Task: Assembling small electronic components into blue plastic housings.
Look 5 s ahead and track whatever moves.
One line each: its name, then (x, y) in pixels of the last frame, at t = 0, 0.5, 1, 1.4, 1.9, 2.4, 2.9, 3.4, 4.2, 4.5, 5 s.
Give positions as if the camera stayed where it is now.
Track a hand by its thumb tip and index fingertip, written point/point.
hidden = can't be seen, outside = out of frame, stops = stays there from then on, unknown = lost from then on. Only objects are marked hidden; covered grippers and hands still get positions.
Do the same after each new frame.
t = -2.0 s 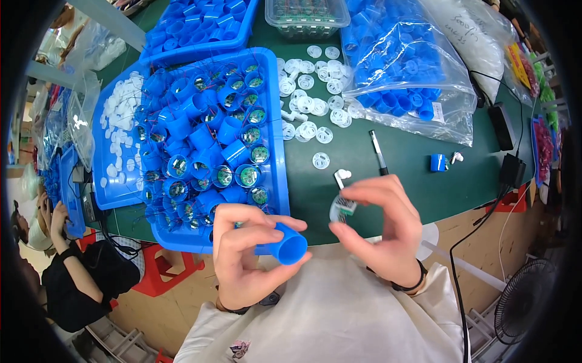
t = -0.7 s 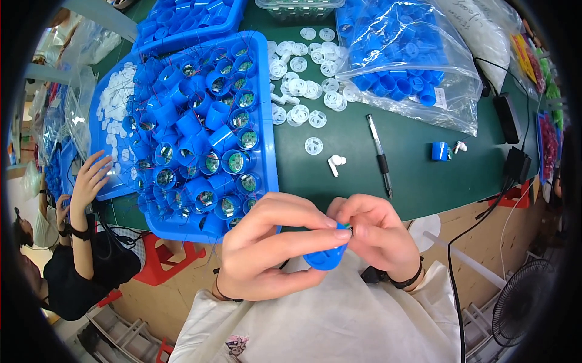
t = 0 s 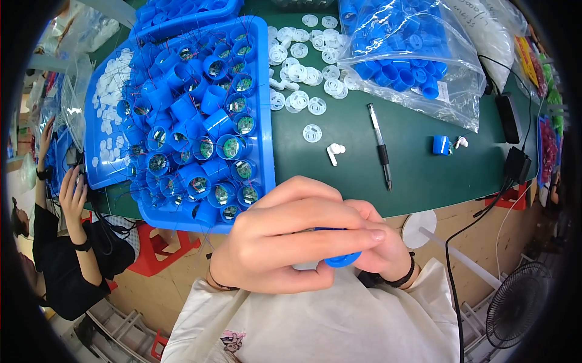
blue cylindrical housing: (340, 252) (329, 262) (329, 267) (337, 258) (332, 255) (338, 254) (349, 244) (356, 198) (352, 196) stops
pen with black grip: (380, 146) (380, 146) (380, 146) (380, 146) (380, 146) (380, 146) (380, 146) (380, 146) (470, 167) (434, 200) (403, 219)
left hand: (323, 251)/(368, 235) (316, 260)/(354, 249) (318, 265)/(349, 251) (329, 260)/(359, 241) (343, 257)/(359, 233) (346, 247)/(359, 232) (355, 248)/(370, 220) (350, 207)/(359, 186) (351, 205)/(352, 183) (352, 206)/(347, 187) (346, 209)/(347, 186)
right hand: (357, 220)/(326, 216) (351, 230)/(319, 223) (349, 238)/(324, 234) (360, 235)/(331, 229) (345, 229)/(312, 226) (353, 228)/(317, 228) (369, 224)/(353, 219) (390, 162)/(399, 151) (456, 205)/(466, 147) (450, 224)/(416, 210) (411, 209)/(388, 228)

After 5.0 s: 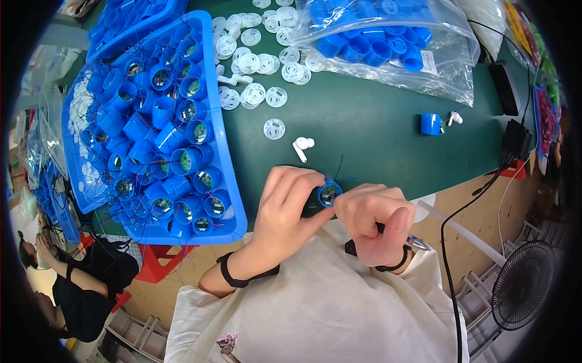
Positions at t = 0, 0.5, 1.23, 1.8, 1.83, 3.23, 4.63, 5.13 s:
blue cylindrical housing: (329, 194) (327, 192) (325, 192) (325, 182) (326, 182) (322, 210) (108, 205) hidden
pen with black grip: (382, 226) (365, 228) (385, 213) (352, 226) (353, 228) (447, 244) (370, 257) (372, 248)
left hand: (326, 204)/(322, 182) (322, 208)/(321, 182) (324, 202)/(318, 182) (319, 205)/(319, 180) (318, 205)/(319, 180) (316, 225)/(325, 184) (124, 215)/(107, 213) (127, 213)/(114, 200)
right hand: (388, 219)/(367, 232) (340, 212)/(340, 223) (384, 182)/(375, 219) (327, 194)/(336, 220) (322, 201)/(328, 219) (461, 285)/(438, 265) (323, 245)/(322, 227) (329, 230)/(327, 217)

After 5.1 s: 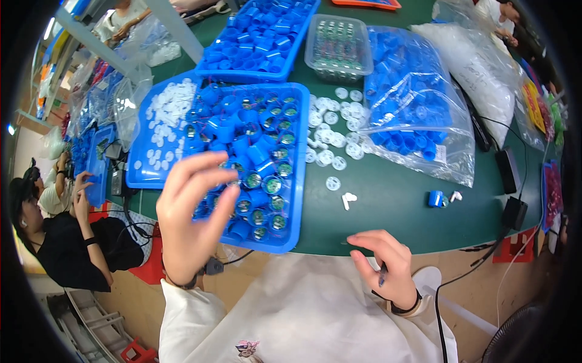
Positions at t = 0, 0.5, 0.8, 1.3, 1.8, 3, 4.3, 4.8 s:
pen with black grip: (382, 270) (443, 223) (435, 211) (407, 218) (357, 187) stops
blue cylindrical housing: (436, 199) (436, 199) (426, 202) (355, 224) (352, 227) (366, 254) (371, 262) (370, 270)
round green circuit board with white disc: (445, 201) (445, 201) (445, 201) (445, 201) (445, 201) (388, 249) hidden hidden
left hand: (230, 193)/(231, 179) (363, 262)/(368, 251) (364, 251)/(369, 238) (356, 236)/(357, 213) (353, 241)/(356, 213) (372, 266)/(377, 240) (358, 265)/(385, 245) (365, 275)/(384, 252)
right hand: (354, 254)/(356, 241) (426, 210)/(435, 202) (420, 206)/(433, 194) (387, 225)/(400, 195) (440, 208)/(450, 198) (373, 264)/(391, 240) (385, 243)/(362, 241) (384, 258)/(358, 251)

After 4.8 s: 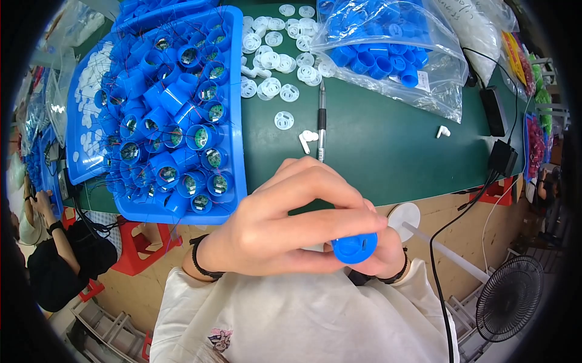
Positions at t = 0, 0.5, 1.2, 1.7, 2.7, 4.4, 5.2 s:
pen with black grip: (322, 123) (322, 123) (331, 129) (329, 128) (371, 209) (454, 227) (429, 241)
blue cylindrical housing: (355, 243) (319, 185) (322, 196) (323, 193) (324, 192) (337, 198) (349, 201)
left hand: (347, 248)/(374, 221) (311, 197)/(326, 169) (318, 209)/(321, 184) (320, 203)/(323, 180) (320, 204)/(320, 182) (335, 215)/(336, 181) (312, 210)/(345, 192)
right hand: (373, 224)/(335, 215) (346, 194)/(343, 172) (330, 131)/(348, 126) (334, 134)/(347, 125) (367, 182)/(360, 216) (451, 218)/(429, 228) (341, 221)/(354, 185)

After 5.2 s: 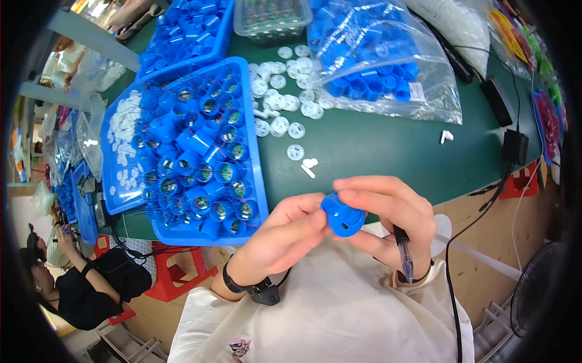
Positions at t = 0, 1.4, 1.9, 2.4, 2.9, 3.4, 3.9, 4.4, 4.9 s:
pen with black grip: (401, 238) (403, 142) (402, 125) stops
clear plastic container lid: (272, 13) (272, 13) (272, 13) outside outside hidden hidden hidden hidden
left hand: (315, 224)/(342, 208) (329, 264)/(334, 240) (274, 121)/(259, 109) (237, 37)/(240, 37) (250, 39)/(252, 44) (260, 45)/(250, 47) (264, 52)/(253, 46) (256, 64)/(253, 49) (275, 113)/(274, 106)
right hand: (342, 232)/(343, 201) (402, 154)/(406, 136) (259, 37)/(264, 30) (252, 35)/(266, 26) outside unknown

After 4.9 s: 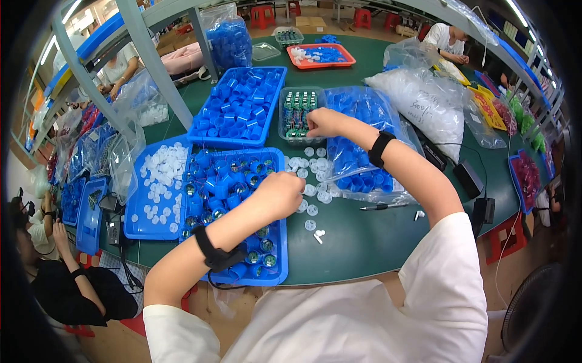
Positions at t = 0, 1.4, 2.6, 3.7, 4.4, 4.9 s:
strip of green circuit boards with wires: hidden (363, 248) (381, 261) (347, 272) (343, 269) (343, 263)
white translucent plastic disc: hidden (337, 265) (322, 268) (323, 284) (325, 277) (324, 263)
left hand: (297, 195)/(297, 190) (340, 279)/(339, 246) (314, 263)/(316, 263) (329, 291)/(312, 280) (329, 282)/(318, 271) (330, 265)/(316, 250)
right hand: (309, 137)/(313, 129) (363, 266)/(374, 253) (385, 274)/(384, 250) (348, 281)/(350, 262) (347, 274)/(344, 252) (349, 270)/(345, 249)

